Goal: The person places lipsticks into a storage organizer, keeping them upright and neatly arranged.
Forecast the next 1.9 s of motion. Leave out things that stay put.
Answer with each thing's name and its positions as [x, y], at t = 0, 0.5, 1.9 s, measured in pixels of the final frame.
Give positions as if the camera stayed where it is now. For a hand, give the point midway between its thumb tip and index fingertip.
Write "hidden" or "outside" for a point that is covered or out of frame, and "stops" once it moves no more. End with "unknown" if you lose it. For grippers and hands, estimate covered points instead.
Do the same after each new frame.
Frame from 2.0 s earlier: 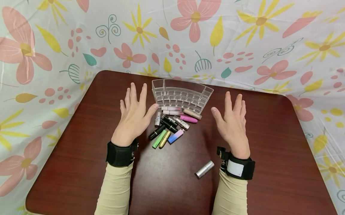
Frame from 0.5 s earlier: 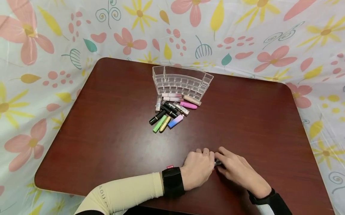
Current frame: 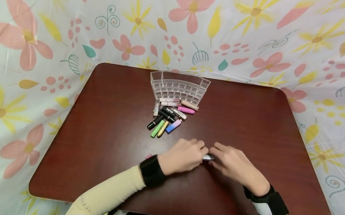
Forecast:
silver metallic lipstick: [208, 158] [194, 110] [179, 99]
left hand: [206, 154] [197, 113] [190, 99]
right hand: [215, 159] [206, 116] [189, 90]

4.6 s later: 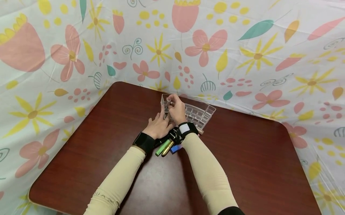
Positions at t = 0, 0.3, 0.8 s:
right hand: [174, 102] [174, 103] [196, 102]

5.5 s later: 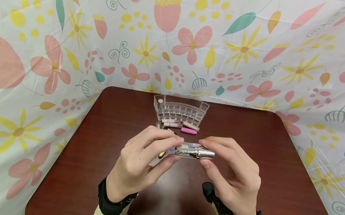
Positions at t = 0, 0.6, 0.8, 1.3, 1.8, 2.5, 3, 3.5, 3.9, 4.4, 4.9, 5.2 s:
clear-capped silver lipstick with lettering: [194, 152] [184, 142] [187, 139] [188, 132] [184, 123] [177, 122] [170, 119] [166, 99] [164, 100] [165, 102] [164, 103] [164, 104]
left hand: [187, 148] [186, 127] [189, 126] [191, 122] [187, 115] [181, 119] [174, 116] [171, 120] [172, 120] [172, 122] stops
right hand: [209, 151] [188, 146] [189, 140] [190, 134] [186, 123] [182, 121] [176, 114] [173, 91] [172, 96] [171, 97] [171, 99] [171, 100]

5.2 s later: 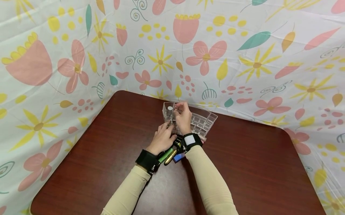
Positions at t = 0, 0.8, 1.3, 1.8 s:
blue and pink gradient lipstick: [180, 157] [181, 160] [184, 161] [187, 157]
left hand: [181, 131] [181, 133] [181, 129] [189, 118]
right hand: [181, 107] [181, 111] [187, 111] [223, 120]

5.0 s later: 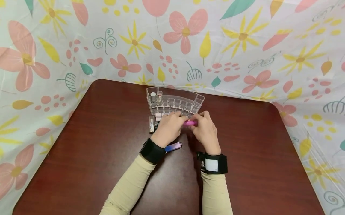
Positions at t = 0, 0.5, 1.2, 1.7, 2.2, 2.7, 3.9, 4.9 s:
hot pink lipstick: [189, 123] [184, 118] [177, 122] [177, 121] [176, 117] [176, 118] [176, 122] [174, 119]
left hand: [189, 123] [184, 118] [175, 120] [176, 121] [177, 117] [176, 118] [186, 122] [185, 119]
right hand: [195, 124] [193, 119] [186, 124] [188, 122] [186, 119] [185, 119] [186, 111] [180, 112]

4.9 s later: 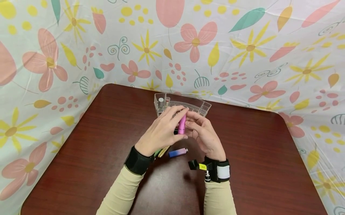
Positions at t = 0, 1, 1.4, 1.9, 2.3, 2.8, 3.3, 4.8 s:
hot pink lipstick: [182, 123] [181, 124] [180, 125] [178, 130] [179, 115] [173, 102] [172, 103] [172, 105]
left hand: [193, 124] [191, 123] [191, 123] [188, 127] [181, 125] [178, 125] unknown
right hand: [188, 117] [188, 118] [188, 118] [184, 122] [184, 109] [179, 97] [178, 99] [180, 100]

